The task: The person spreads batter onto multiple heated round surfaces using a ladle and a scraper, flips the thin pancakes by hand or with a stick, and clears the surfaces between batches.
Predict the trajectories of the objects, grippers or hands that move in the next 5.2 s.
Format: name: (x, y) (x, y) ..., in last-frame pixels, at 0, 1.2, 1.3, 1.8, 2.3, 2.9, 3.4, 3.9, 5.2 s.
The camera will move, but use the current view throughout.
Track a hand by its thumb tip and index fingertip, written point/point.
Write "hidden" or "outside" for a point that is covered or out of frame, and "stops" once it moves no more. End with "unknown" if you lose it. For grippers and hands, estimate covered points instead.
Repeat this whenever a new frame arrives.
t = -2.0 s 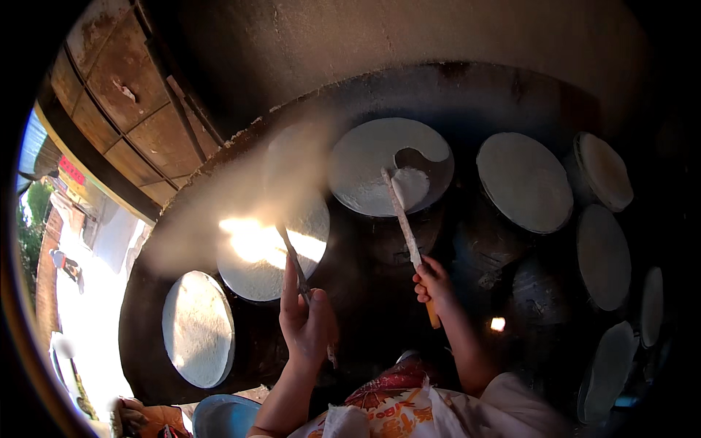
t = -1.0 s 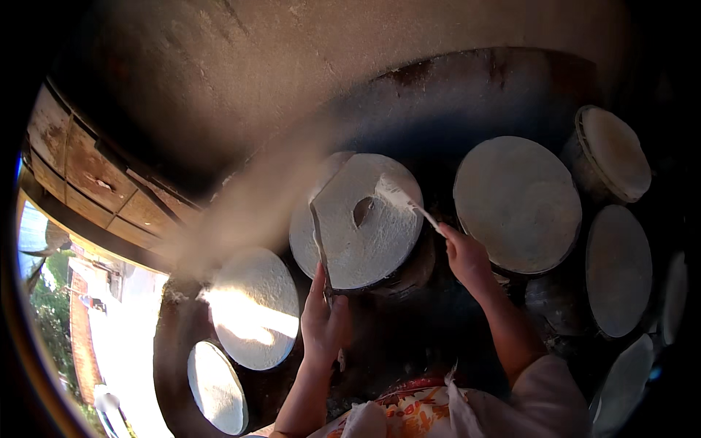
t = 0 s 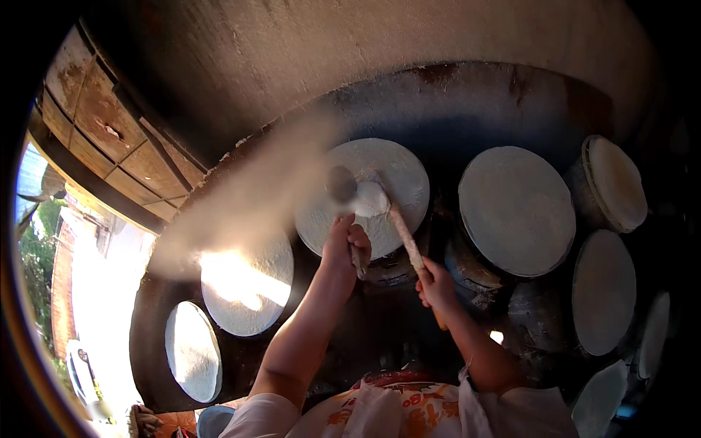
long flat scraper with wooden handle: (411, 247) (259, 345) (253, 331) (270, 361) (235, 303) (200, 293) (163, 237) (480, 370) hidden
metal ladle: (348, 219) outside (243, 427) (243, 427) (243, 427) (243, 427) (243, 427) hidden hidden
thin round pancake: (193, 350) (193, 350) (193, 350) (192, 354) (169, 344) (204, 348) (181, 339) (375, 423) (589, 411)
left hand: (353, 217)/(347, 218) (253, 426)/(257, 425) (247, 413)/(247, 409) (223, 385)/(217, 383) (179, 374)/(176, 375) (179, 378)/(164, 380) (170, 386)/(153, 381) (291, 426)/(292, 406) (618, 385)/(620, 380)
right hand: (423, 268)/(422, 254) (305, 362)/(295, 351) (295, 344)/(285, 334) (310, 358)/(295, 353) (281, 337)/(274, 324) (244, 323)/(241, 313) (188, 292)/(190, 285) (443, 430)/(463, 431) outside

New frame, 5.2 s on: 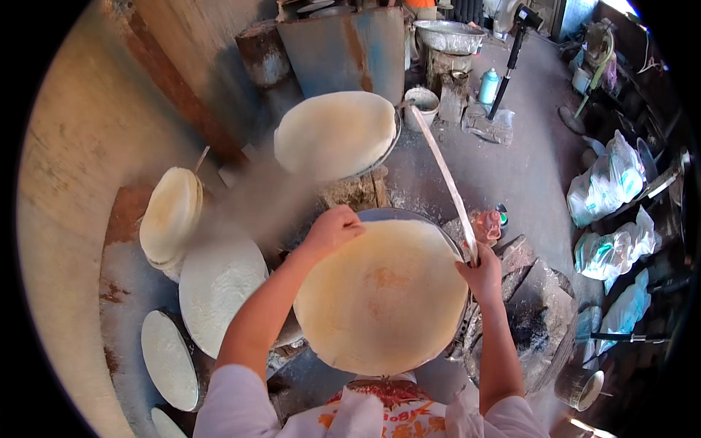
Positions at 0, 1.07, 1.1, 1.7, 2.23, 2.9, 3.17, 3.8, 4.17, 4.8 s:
long flat scraper with wooden handle: (449, 184) (437, 54) (437, 65) (315, 195) (234, 302) (239, 310) (254, 303) (187, 393) (205, 413) hidden
thin round pancake: (380, 293) (301, 94) (309, 98) (324, 143) stops
dark scouring pad: (530, 326) hidden hidden hidden hidden (531, 321) (420, 313) (408, 323) (297, 285) outside
left hand: (360, 231)/(353, 229) (274, 144)/(278, 136) (282, 150)/(286, 143) (255, 269)/(252, 252) (284, 387)/(288, 375) (334, 386)/(345, 378) (349, 379)/(357, 370) (281, 418)/(283, 409) (289, 426)/(287, 415) unknown
right hand: (457, 261)/(469, 252) (395, 116)/(394, 111) (394, 121)/(392, 116) (408, 148)/(402, 139) (244, 366)/(250, 368) (530, 331)/(536, 316) (423, 326)/(425, 314) (407, 332)/(400, 322) (316, 290)/(307, 282) outside

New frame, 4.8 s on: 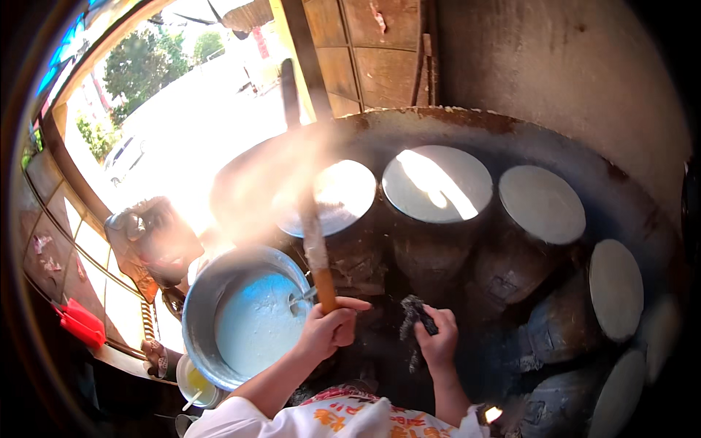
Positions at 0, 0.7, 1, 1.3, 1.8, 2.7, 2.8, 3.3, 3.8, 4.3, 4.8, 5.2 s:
long flat scraper with wooden handle: (308, 208) (221, 196) (226, 187) (228, 191) (218, 196) (236, 178) (300, 163) (564, 424) (497, 286) (307, 288) (291, 300) (304, 317)
metal ladle: (303, 297) (303, 297) (303, 297) (303, 297) (303, 297) (303, 297) (303, 297) (303, 297) (303, 297) (298, 327) (267, 323) (277, 302)
dark scouring pad: (416, 319) (356, 220) (359, 217) (355, 212) (364, 186) (368, 281) (428, 341) hidden hidden hidden hidden hidden
left hand: (351, 311)/(367, 306) (270, 227)/(277, 216) (277, 219)/(284, 210) (276, 225)/(283, 217) (267, 226)/(273, 218) (284, 241)/(291, 235) (324, 250)/(334, 245) outside (372, 344)/(373, 326) (309, 332)/(289, 332) (277, 329)/(272, 327) (285, 309)/(283, 312)
right hand: (422, 325)/(429, 310) (359, 214)/(362, 214) (360, 212)/(364, 212) (355, 209)/(361, 208) (362, 174)/(366, 172) (372, 279)/(375, 278) (429, 337)/(433, 336) unknown

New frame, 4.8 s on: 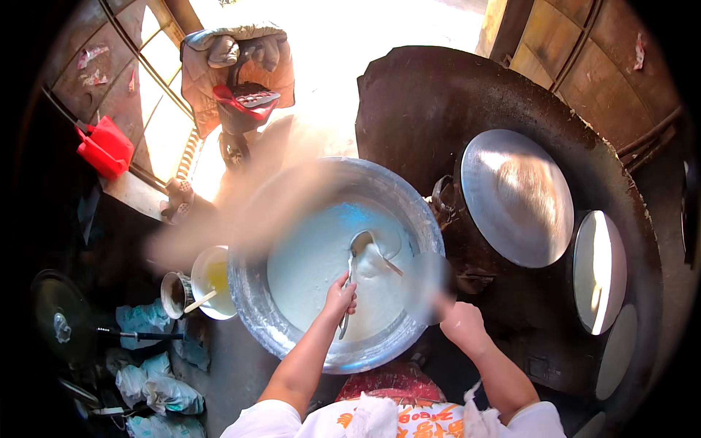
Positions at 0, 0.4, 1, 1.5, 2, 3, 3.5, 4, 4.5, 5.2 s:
long flat scraper with wooden handle: (403, 276) (411, 316) (509, 174) (437, 283) (550, 290) (549, 222) (559, 223) (546, 215) (535, 184) (519, 188)
metal ladle: (350, 276) (395, 285) (279, 77) (397, 224) (575, 212) (532, 167) (517, 159) (671, 200) (633, 175) (486, 194)
left hand: (356, 285)/(348, 271) (390, 284)/(389, 292) (223, 82)/(209, 224) (377, 221)/(379, 220) (554, 205)/(545, 217) (511, 182)/(521, 164) (495, 158)/(485, 172) (648, 296)/(665, 304) (619, 250)/(645, 245) (460, 208)/(475, 236)
right hand: (448, 311)/(438, 294) (421, 339)/(421, 323) (520, 330)/(505, 267) (445, 333)/(434, 312) (525, 329)/(532, 313) (529, 258)/(533, 249) (537, 259)/(541, 251) (542, 242)/(543, 233) (543, 223)/(541, 210) (548, 227)/(543, 217)

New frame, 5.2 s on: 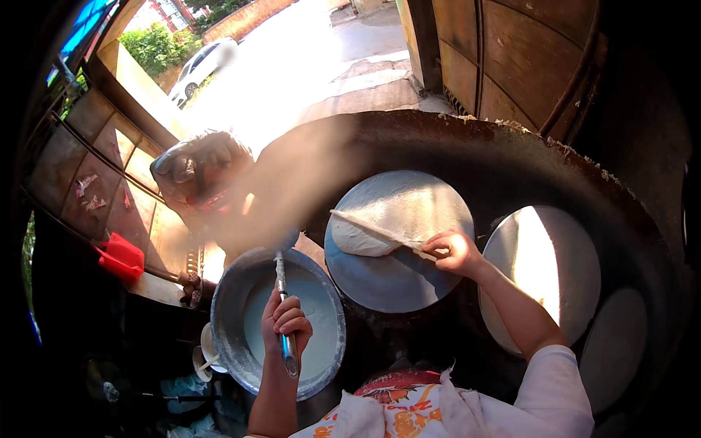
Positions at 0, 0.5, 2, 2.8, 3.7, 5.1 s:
long flat scraper with wooden handle: (386, 233) (382, 216) (391, 297) (441, 306) (464, 292) outside
metal ladle: (280, 279) (289, 275) (197, 327) (324, 304) (386, 250) hidden
left hand: (273, 290)/(273, 312) (282, 279)/(280, 300) (203, 342)/(197, 339) (324, 324)/(330, 286) (392, 246)/(391, 242) unknown
right hand: (439, 258)/(428, 250) (426, 237)/(414, 227) (377, 314)/(387, 305) (448, 346)/(447, 333) (460, 326)/(464, 317) outside

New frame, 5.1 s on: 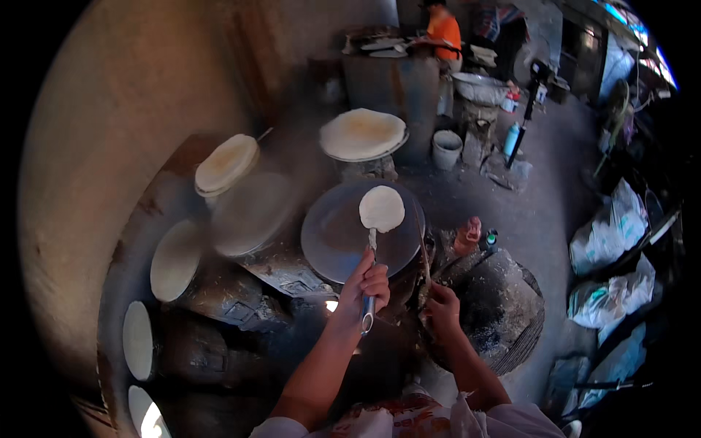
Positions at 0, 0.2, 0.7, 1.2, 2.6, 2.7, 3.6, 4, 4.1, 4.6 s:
long flat scraper with wooden handle: (425, 263) (415, 261) (417, 246) (391, 238) (387, 195) (387, 197) (356, 245) (370, 235) (352, 252) (322, 266)
metal ladle: (372, 246) (392, 245) (378, 207) (354, 201) (321, 253) (324, 252) (305, 298) (286, 268) (287, 251) (211, 249)
left hand: (367, 256)/(374, 247) (397, 251)/(395, 238) (364, 227)/(374, 209) (345, 219)/(351, 202) (326, 281)/(317, 263) (329, 283)/(320, 264) (308, 320)/(301, 301) (290, 290)/(286, 272) (280, 271)/(280, 254) (213, 271)/(210, 244)
right hand: (427, 301)/(429, 283) (408, 307)/(415, 293) (400, 296)/(408, 279) (374, 277)/(379, 268) (408, 228)/(399, 221) (406, 226)/(396, 219) (408, 244)/(398, 240) (405, 262)/(395, 254) (395, 273)/(385, 265) (315, 287)/(322, 283)

